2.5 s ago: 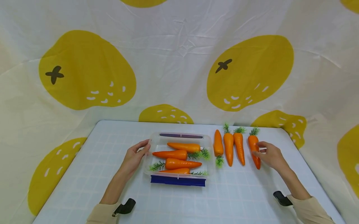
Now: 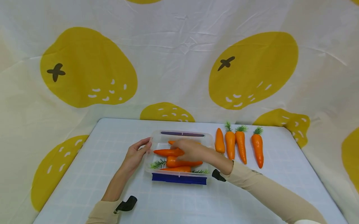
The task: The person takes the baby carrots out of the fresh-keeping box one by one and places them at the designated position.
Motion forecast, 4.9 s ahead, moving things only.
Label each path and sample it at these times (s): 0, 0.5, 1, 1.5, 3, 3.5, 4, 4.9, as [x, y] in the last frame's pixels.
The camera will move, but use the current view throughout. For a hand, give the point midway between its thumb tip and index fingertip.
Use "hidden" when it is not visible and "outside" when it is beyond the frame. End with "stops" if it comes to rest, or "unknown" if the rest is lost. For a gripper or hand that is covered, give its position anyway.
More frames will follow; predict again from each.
orange toy carrot with green leaves: [181, 163] [174, 163] [175, 164] [177, 163] [217, 134] [244, 138] [260, 145] [272, 158]
right hand: [170, 156] [168, 164] [169, 165] [169, 163] [219, 122] [251, 126] [269, 135] [280, 148]

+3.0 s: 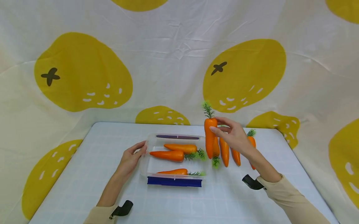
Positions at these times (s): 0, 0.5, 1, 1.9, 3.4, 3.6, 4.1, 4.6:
orange toy carrot with green leaves: [210, 137] [237, 140] [253, 147] [264, 160] [265, 165] stops
right hand: [212, 124] [244, 129] [261, 137] [272, 150] [272, 153] [273, 151] [254, 143] [226, 139]

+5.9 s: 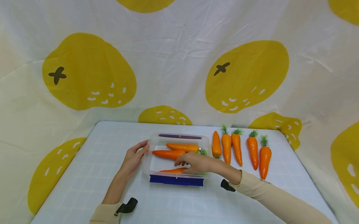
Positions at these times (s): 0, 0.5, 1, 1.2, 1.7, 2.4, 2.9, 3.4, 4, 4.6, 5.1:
orange toy carrot with green leaves: [176, 171] [176, 171] [177, 165] [182, 160] [192, 141] [224, 147] [238, 165] [239, 180] [236, 188] [229, 189] [229, 189]
right hand: [177, 172] [179, 174] [181, 169] [185, 164] [197, 147] [231, 153] [245, 171] [245, 184] [240, 192] [237, 181] [228, 161]

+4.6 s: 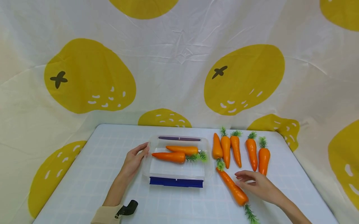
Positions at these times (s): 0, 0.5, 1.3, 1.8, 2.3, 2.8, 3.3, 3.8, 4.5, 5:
orange toy carrot with green leaves: [171, 157] [171, 157] [171, 157] [171, 157] [171, 157] [170, 156] [170, 158] [173, 157] [179, 147] [191, 142]
right hand: [236, 182] [226, 162] [201, 147] [188, 149] [177, 155] [174, 159] [175, 161] [177, 160] [184, 150] [197, 148]

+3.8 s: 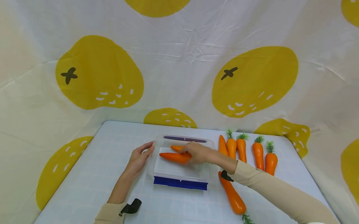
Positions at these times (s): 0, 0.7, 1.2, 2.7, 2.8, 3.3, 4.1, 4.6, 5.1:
orange toy carrot with green leaves: [178, 157] [184, 148] [197, 144] [245, 169] [246, 173] [248, 185] [246, 189] stops
right hand: [181, 160] [189, 151] [203, 150] [250, 177] [251, 180] [253, 193] [251, 194] [247, 176] [236, 159]

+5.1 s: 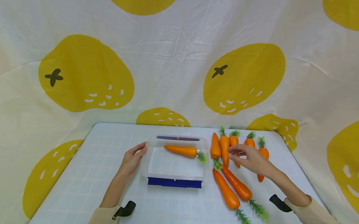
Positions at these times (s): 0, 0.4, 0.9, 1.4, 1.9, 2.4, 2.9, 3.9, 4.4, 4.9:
light orange toy carrot with green leaves: [183, 151] [183, 151] [183, 151] [183, 151] [182, 150] [182, 152] [184, 147] [205, 131] [220, 136] [238, 147]
right hand: [229, 156] [219, 148] [202, 145] [190, 150] [187, 154] [187, 156] [189, 152] [209, 139] [225, 144] [243, 154]

